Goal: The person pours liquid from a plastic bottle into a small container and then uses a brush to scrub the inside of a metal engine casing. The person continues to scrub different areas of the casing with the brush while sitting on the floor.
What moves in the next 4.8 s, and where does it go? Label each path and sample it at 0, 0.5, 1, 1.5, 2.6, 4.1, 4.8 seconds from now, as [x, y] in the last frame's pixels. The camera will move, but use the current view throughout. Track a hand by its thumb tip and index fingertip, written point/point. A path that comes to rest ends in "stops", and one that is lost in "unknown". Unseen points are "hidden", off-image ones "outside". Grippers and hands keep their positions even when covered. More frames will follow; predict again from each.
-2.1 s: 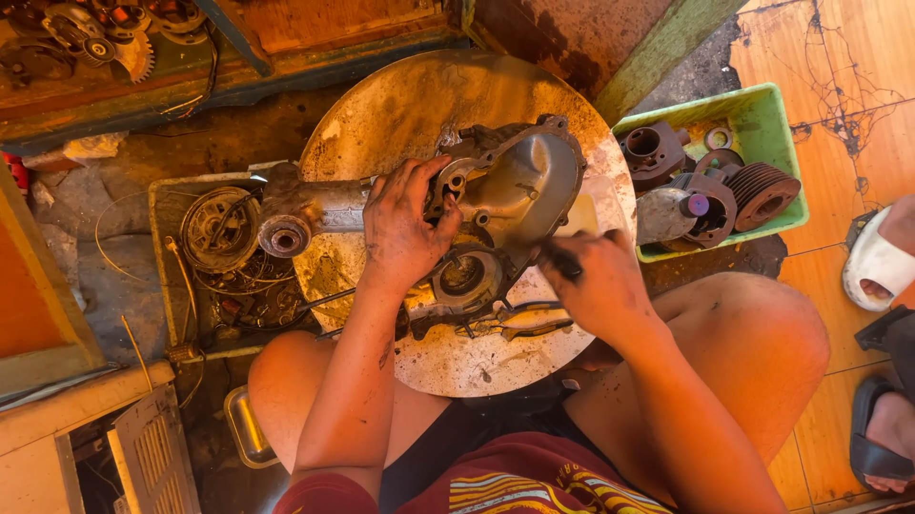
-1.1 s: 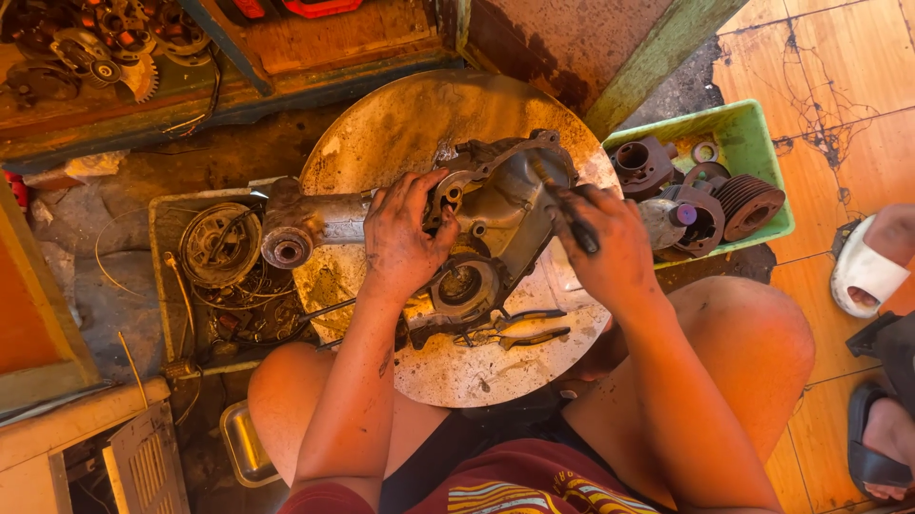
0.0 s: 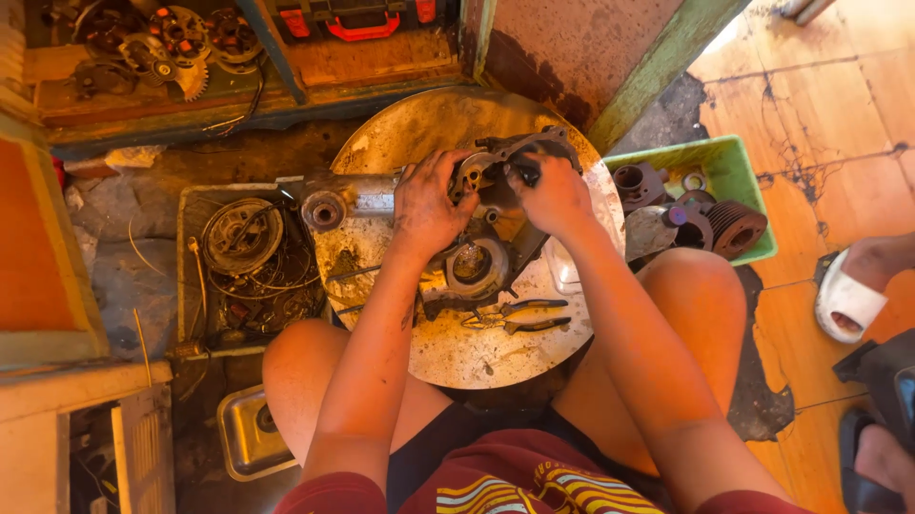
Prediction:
black-handled brush: [518, 168] [520, 204] [565, 187] [510, 290] [491, 285] stops
right hand: [512, 189]/[513, 190] [523, 232]/[525, 224] [560, 206]/[553, 200] [511, 282]/[495, 273] [488, 295]/[473, 282] [480, 303]/[467, 292] [486, 303]/[476, 288]

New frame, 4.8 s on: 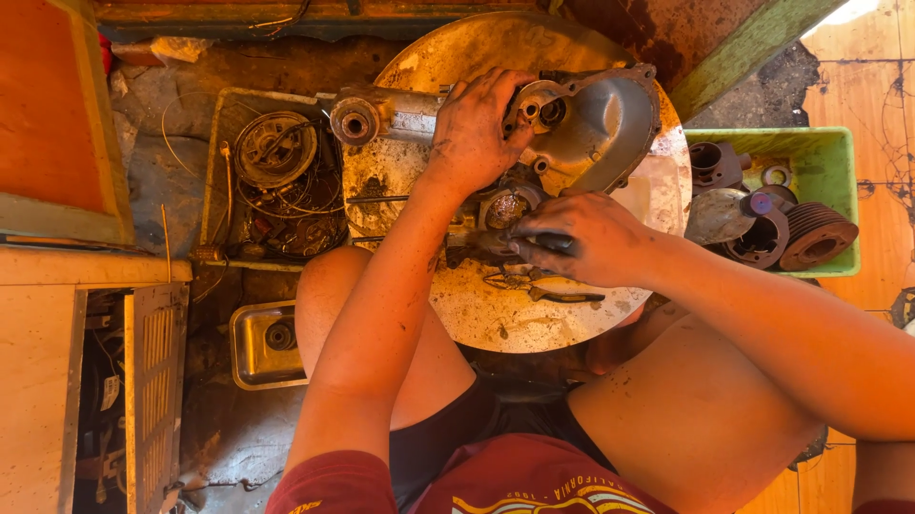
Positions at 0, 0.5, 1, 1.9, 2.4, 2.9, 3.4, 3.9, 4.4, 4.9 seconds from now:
black-handled brush: [529, 241] [549, 246] [545, 274] [541, 285] [559, 223] [528, 249] [552, 221] [543, 225] [517, 238] [556, 220]
right hand: [520, 255]/[510, 237] [543, 240]/[561, 236] [558, 254]/[537, 255] [549, 302]/[538, 277] [550, 243]/[553, 230] [514, 265]/[503, 257] [543, 245]/[545, 225] [534, 244]/[515, 232] [499, 242]/[507, 235] [546, 235]/[552, 227]

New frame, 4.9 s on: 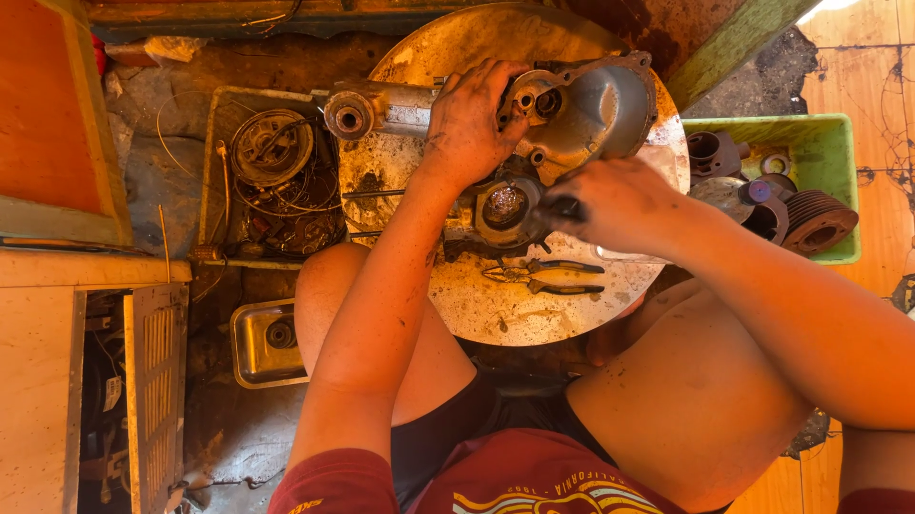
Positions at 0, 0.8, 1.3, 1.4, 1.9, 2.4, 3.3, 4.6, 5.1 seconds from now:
black-handled brush: [552, 211] [551, 239] [556, 227] [549, 234] [516, 263] [555, 214] [604, 202] [626, 131] [623, 128]
right hand: [543, 226]/[548, 218] [564, 243]/[543, 228] [552, 237]/[544, 218] [562, 253]/[533, 231] [517, 274]/[497, 253] [553, 236]/[542, 207] [580, 215]/[578, 208] [618, 154]/[625, 152] [610, 157]/[620, 150]

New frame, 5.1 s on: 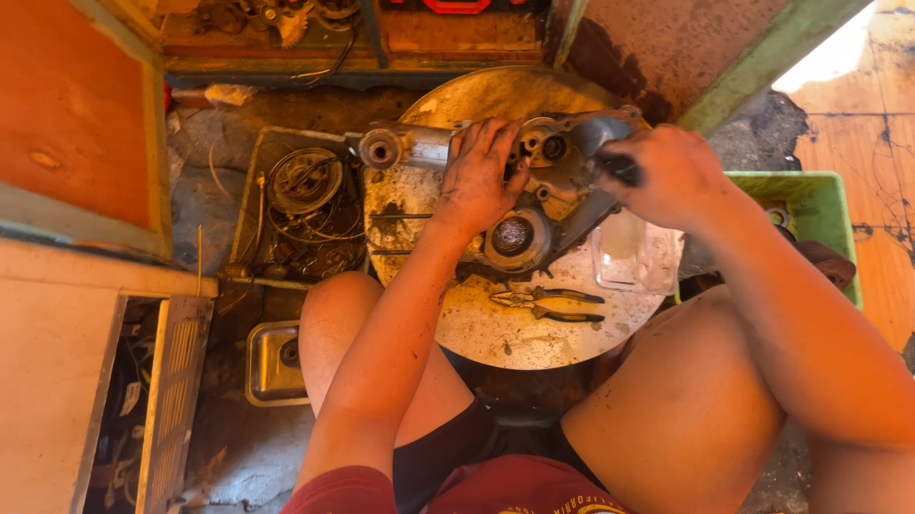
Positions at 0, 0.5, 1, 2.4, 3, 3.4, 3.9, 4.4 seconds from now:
black-handled brush: [612, 166] [460, 146] [455, 112] [499, 93] [514, 88] [594, 164] [616, 294] [574, 330]
left hand: [526, 164]/[521, 125] [388, 182]/[356, 127] [387, 168]/[362, 122] [386, 166]/[361, 118] [398, 159]/[364, 105] [558, 217]/[561, 165] [585, 308]/[585, 284] [525, 341]/[544, 322]
right hand: [600, 190]/[610, 185] [449, 162]/[444, 149] [453, 118]/[448, 125] [491, 111]/[487, 109] [495, 91]/[523, 111] [565, 184]/[567, 175] [771, 257]/[772, 225] [745, 252]/[752, 238]

